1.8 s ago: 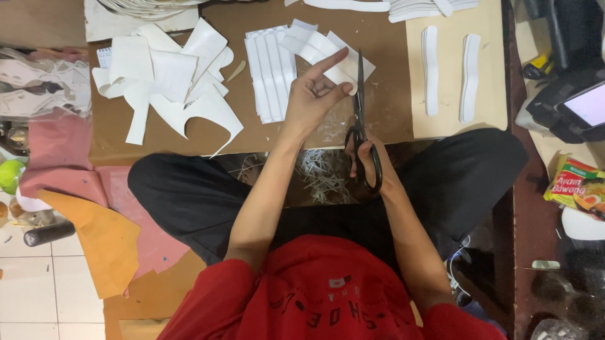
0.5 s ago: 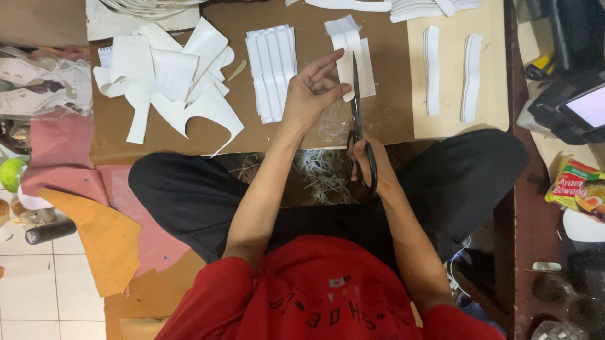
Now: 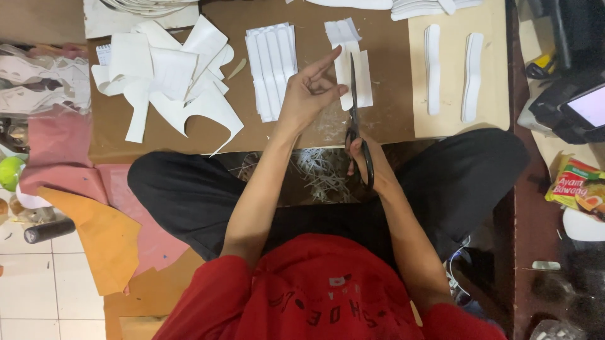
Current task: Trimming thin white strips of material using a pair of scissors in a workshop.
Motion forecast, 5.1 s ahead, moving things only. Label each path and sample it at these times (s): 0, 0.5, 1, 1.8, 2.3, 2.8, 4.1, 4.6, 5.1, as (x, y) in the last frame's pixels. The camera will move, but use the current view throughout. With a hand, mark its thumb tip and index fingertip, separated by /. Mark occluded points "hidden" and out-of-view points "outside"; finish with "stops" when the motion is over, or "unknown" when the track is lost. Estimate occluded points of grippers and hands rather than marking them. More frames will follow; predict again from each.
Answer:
thin white strip: (345, 64) (335, 50) (338, 55) (338, 60) (337, 67) (333, 70) (338, 93) (344, 100) (344, 102)
white strip with notched edge: (363, 74) (352, 64) (357, 70) (354, 72) (353, 69) (348, 67) (351, 74) (361, 82) (360, 80)
left hand: (348, 90)/(340, 49) (332, 68)/(329, 42) (340, 79)/(334, 47) (341, 87)/(336, 53) (340, 86)/(336, 54) (339, 86)/(329, 47) (339, 80)/(332, 45) (347, 89)/(341, 54) (348, 94)/(341, 54)
right hand: (356, 143)/(348, 153) (349, 147)/(346, 161) (357, 145)/(343, 157) (350, 143)/(348, 158) (350, 144)/(343, 157) (346, 144)/(345, 162) (344, 138)/(344, 161) (348, 125)/(344, 146) (348, 123)/(345, 142)

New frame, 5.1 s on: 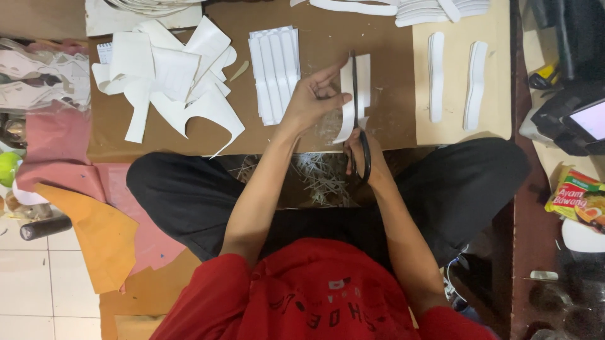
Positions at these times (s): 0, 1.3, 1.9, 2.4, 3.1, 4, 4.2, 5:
large black scissors: (356, 121) (352, 105) (346, 103) (347, 107) (351, 113) (356, 121) (364, 121) (408, 89)
thin white strip: (347, 108) (327, 116) (326, 117) (324, 117) (317, 93) (331, 88) (333, 87) (368, 99)
white strip with notched edge: (364, 87) (361, 82) (335, 112) stops
left hand: (351, 100)/(345, 60) (343, 69)/(347, 76) (337, 69)/(341, 78) (335, 72)/(343, 79) (340, 76)/(342, 84) (341, 87)/(338, 92) (341, 88)/(328, 94) (365, 102)/(365, 93)
right hand: (350, 129)/(346, 147) (359, 120)/(337, 133) (353, 122)/(333, 133) (356, 122)/(336, 140) (354, 128)/(339, 145) (369, 139)/(361, 157) (369, 134)/(374, 154) (363, 114)/(382, 114)

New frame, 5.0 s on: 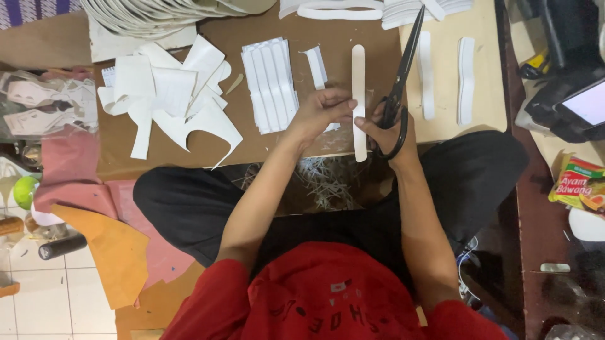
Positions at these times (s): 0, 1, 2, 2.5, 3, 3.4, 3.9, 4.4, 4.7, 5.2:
large black scissors: (397, 90) (444, 95) (388, 97) (425, 100) (350, 131) (339, 132) (343, 135) stops
thin white strip: (359, 102) outside hidden hidden hidden hidden hidden hidden (434, 12) (434, 12)
white strip with notched edge: (320, 80) (320, 80) (340, 119) (346, 93) (310, 45) (324, 68) (327, 70) (326, 69) (325, 72) (332, 82)
left hand: (356, 104)/(356, 97) outside (328, 125)/(326, 130) (334, 113)/(337, 104) (322, 77)/(316, 51) (330, 95)/(326, 66) (336, 97)/(330, 67) (335, 97)/(328, 64) (334, 94)/(324, 59) (339, 96)/(330, 60)
right hand: (355, 116)/(375, 115) (407, 103)/(418, 118) (357, 106)/(376, 101) (365, 104)/(382, 106) (343, 151)/(333, 151) (344, 158)/(328, 153) (348, 159)/(337, 161) (345, 157)/(339, 164) (343, 159)/(340, 165) (348, 157)/(342, 166)

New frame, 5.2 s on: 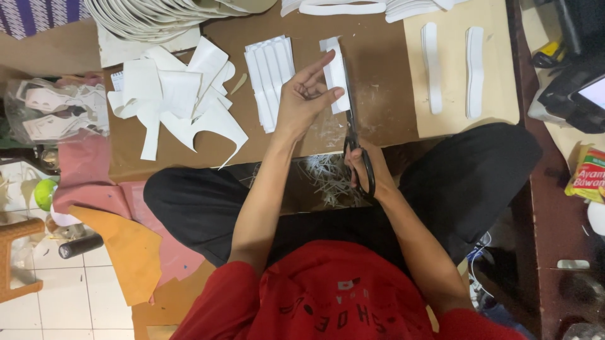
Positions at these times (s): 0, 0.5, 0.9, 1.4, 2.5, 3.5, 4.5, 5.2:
large black scissors: (352, 132) (354, 131) (353, 133) (366, 120) (356, 137) (352, 138) (352, 137) (396, 96)
white strip with notched edge: (337, 77) (338, 81) (336, 74) (339, 70) (339, 102) (336, 107) (336, 120) (362, 104)
left hand: (344, 92)/(333, 56) (347, 98)/(337, 61) (345, 98)/(334, 57) (351, 116)/(335, 59) (343, 108)/(334, 68) (337, 89)/(324, 51) (336, 104)/(326, 74) (364, 105)/(367, 85)
right hand: (354, 153)/(349, 162) (352, 149)/(347, 158) (350, 150)/(341, 154) (358, 136)/(349, 136) (355, 154)/(339, 119) (349, 156)/(332, 143) (342, 145)/(336, 153) (354, 120)/(384, 106)

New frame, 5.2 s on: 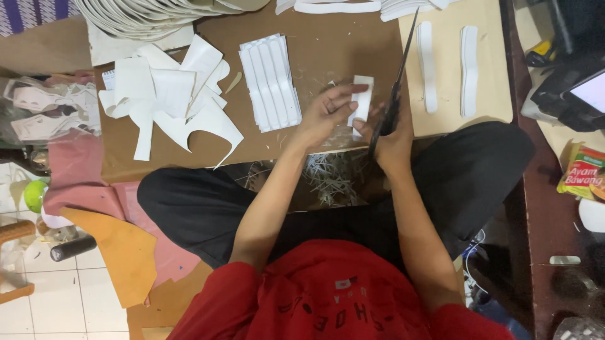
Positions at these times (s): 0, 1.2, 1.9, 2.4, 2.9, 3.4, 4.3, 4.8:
large black scissors: (394, 94) (395, 98) (356, 123) (357, 123) (356, 128) (355, 134) (361, 123) (353, 127)
white strip with notched edge: (360, 102) (361, 110) (336, 101) (337, 102) (328, 100) (327, 100) (334, 75) (324, 75)
left hand: (362, 103)/(365, 83) (358, 110)/(357, 97) (344, 98)/(349, 101) (346, 98)/(351, 103) (342, 103)/(343, 106) (339, 106)/(340, 108) (312, 57)/(302, 38) (341, 91)/(326, 69)
right hand: (352, 118)/(382, 104) (362, 119)/(381, 117) (356, 149)/(338, 139) (363, 150)/(340, 141) (361, 156)/(340, 132) (361, 159)/(340, 132) (383, 142)/(352, 158) (358, 151)/(344, 159)

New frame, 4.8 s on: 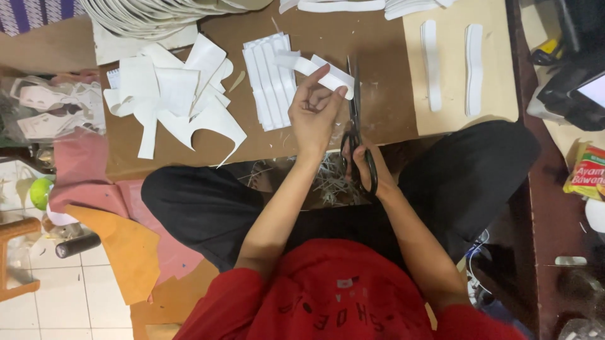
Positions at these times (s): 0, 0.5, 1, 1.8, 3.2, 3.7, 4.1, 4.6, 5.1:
large black scissors: (354, 126) (356, 128) (354, 131) (353, 131) (351, 132) (358, 128) (384, 104) (410, 97) (380, 109)
white strip with notched edge: (326, 74) (330, 69) (332, 68) (338, 73) (334, 59) (333, 55) (349, 81) (377, 89) (347, 77)
left hand: (342, 89)/(328, 68) (346, 90)/(335, 65) (345, 91)/(340, 61) (347, 95)/(337, 55) (344, 95)/(332, 56) (344, 98)/(331, 57) (321, 77)/(312, 46) (375, 168)/(372, 138) (348, 91)/(342, 66)
right hand: (360, 150)/(346, 158) (364, 152)/(349, 160) (360, 155)/(352, 163) (358, 152)/(353, 162) (352, 143)/(349, 165) (357, 136)/(355, 158) (355, 135)/(365, 127) (369, 121)/(387, 115) (350, 138)/(364, 128)

